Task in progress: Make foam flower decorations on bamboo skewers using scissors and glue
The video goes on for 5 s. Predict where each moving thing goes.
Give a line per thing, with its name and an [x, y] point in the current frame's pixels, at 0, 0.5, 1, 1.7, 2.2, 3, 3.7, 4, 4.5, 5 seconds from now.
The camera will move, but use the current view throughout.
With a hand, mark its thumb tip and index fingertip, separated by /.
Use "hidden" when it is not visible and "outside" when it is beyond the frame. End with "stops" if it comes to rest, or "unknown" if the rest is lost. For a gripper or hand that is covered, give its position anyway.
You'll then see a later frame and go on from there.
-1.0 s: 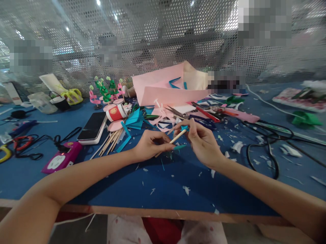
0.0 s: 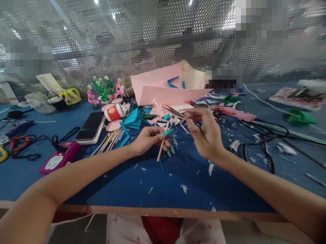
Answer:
bamboo skewer with blue foam tip: [164, 140] [166, 143] [167, 145] [167, 144] [167, 145] [157, 127] [159, 131] [159, 131] [159, 131] [161, 137]
left hand: [169, 135]/[169, 139] [173, 142]/[170, 142] [174, 144]/[172, 144] [174, 144]/[172, 143] [174, 144]/[172, 143] [161, 122]/[159, 125] [164, 128]/[165, 129] [164, 129]/[165, 130] [165, 130]/[165, 131] [167, 133]/[166, 135]
right hand: [189, 124]/[182, 112] [174, 130]/[172, 117] [176, 127]/[172, 121] [175, 128]/[173, 114] [177, 128]/[172, 119] [182, 121]/[181, 111] [171, 132]/[164, 119] [171, 132]/[163, 118] [171, 132]/[164, 119] [175, 130]/[181, 113]

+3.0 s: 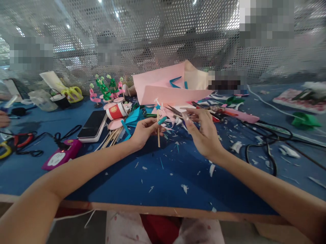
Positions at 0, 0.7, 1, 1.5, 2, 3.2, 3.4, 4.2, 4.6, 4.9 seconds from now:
bamboo skewer with blue foam tip: [158, 127] [161, 130] [161, 130] [161, 131] [163, 136] [166, 142] [166, 142] [166, 141] [166, 141] [159, 128]
left hand: [163, 122]/[161, 124] [166, 128]/[167, 128] [167, 128]/[167, 129] [167, 129]/[167, 131] [169, 132]/[168, 134] [175, 142]/[174, 142] [175, 142]/[174, 143] [174, 141]/[175, 141] [173, 139]/[174, 138] [164, 124]/[167, 124]
right hand: [185, 121]/[184, 111] [173, 132]/[166, 118] [173, 132]/[165, 117] [173, 132]/[166, 118] [177, 129]/[184, 113] [178, 127]/[174, 122] [178, 127]/[174, 123] [176, 128]/[174, 118] [176, 128]/[178, 117] [177, 125]/[185, 110]

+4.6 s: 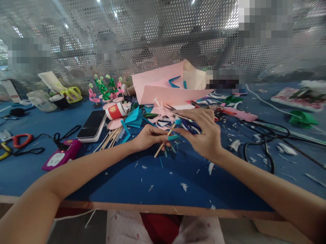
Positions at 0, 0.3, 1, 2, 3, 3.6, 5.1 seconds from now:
bamboo skewer with blue foam tip: [165, 140] [158, 127] [160, 129] [160, 129] [160, 131] [162, 131] [177, 136]
left hand: [172, 138]/[173, 137] [164, 123]/[166, 123] [165, 127]/[166, 127] [166, 127]/[167, 127] [165, 124]/[162, 127] [166, 124]/[163, 127] [174, 142]/[174, 142]
right hand: [175, 127]/[176, 116] [176, 124]/[184, 109] [173, 130]/[172, 115] [173, 130]/[170, 115] [176, 129]/[177, 123] [173, 137]/[178, 145] [166, 147]/[164, 147]

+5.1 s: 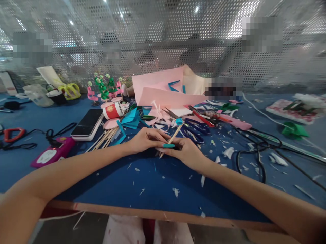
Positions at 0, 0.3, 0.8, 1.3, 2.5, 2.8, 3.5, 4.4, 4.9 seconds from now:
bamboo skewer with blue foam tip: [171, 140] [173, 134] [176, 134] [175, 134] [183, 124] [170, 133] [171, 130] [166, 128] [167, 133]
left hand: [168, 146]/[168, 145] [166, 142]/[170, 139] [164, 143]/[172, 139] [163, 143]/[173, 139] [153, 132]/[152, 118] [153, 134]/[155, 123] [153, 134]/[155, 123] [153, 135]/[155, 125] [153, 134]/[156, 126]
right hand: [160, 150]/[158, 150] [163, 144]/[161, 146] [163, 144]/[163, 144] [163, 144]/[162, 144] [174, 130]/[177, 139] [168, 143]/[177, 152] [169, 142]/[172, 151] [168, 138]/[168, 146] [167, 141]/[168, 148]

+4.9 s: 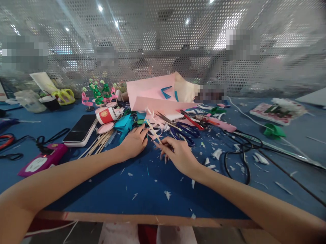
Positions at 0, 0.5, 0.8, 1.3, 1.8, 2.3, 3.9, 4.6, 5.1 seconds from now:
bamboo skewer with blue foam tip: [157, 137] [163, 130] [161, 132] [163, 134] [159, 133] [159, 132] [164, 147] stops
green foam strips: hidden hidden hidden [135, 116] [133, 114] [126, 88] [176, 106] [176, 121] [172, 126]
large folded pink sheet: [157, 95] [157, 95] [157, 95] [157, 95] [157, 95] [163, 100] [155, 96] stops
left hand: [147, 138]/[149, 130] [131, 111]/[132, 105] [133, 114]/[129, 109] [131, 116]/[128, 113] [133, 115]/[129, 111] [124, 97]/[121, 82] [167, 126]/[177, 113] [171, 133]/[169, 127] [166, 137]/[161, 137]

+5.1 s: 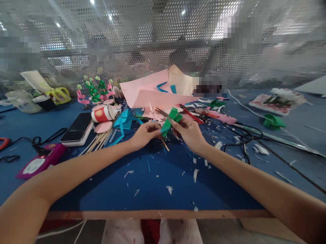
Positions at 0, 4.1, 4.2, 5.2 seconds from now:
green foam strips: [171, 121] [173, 126] [171, 125] [168, 132]
right hand: [170, 121]/[171, 127] [174, 125]/[169, 123] [175, 125]/[168, 123] [170, 134]/[172, 140]

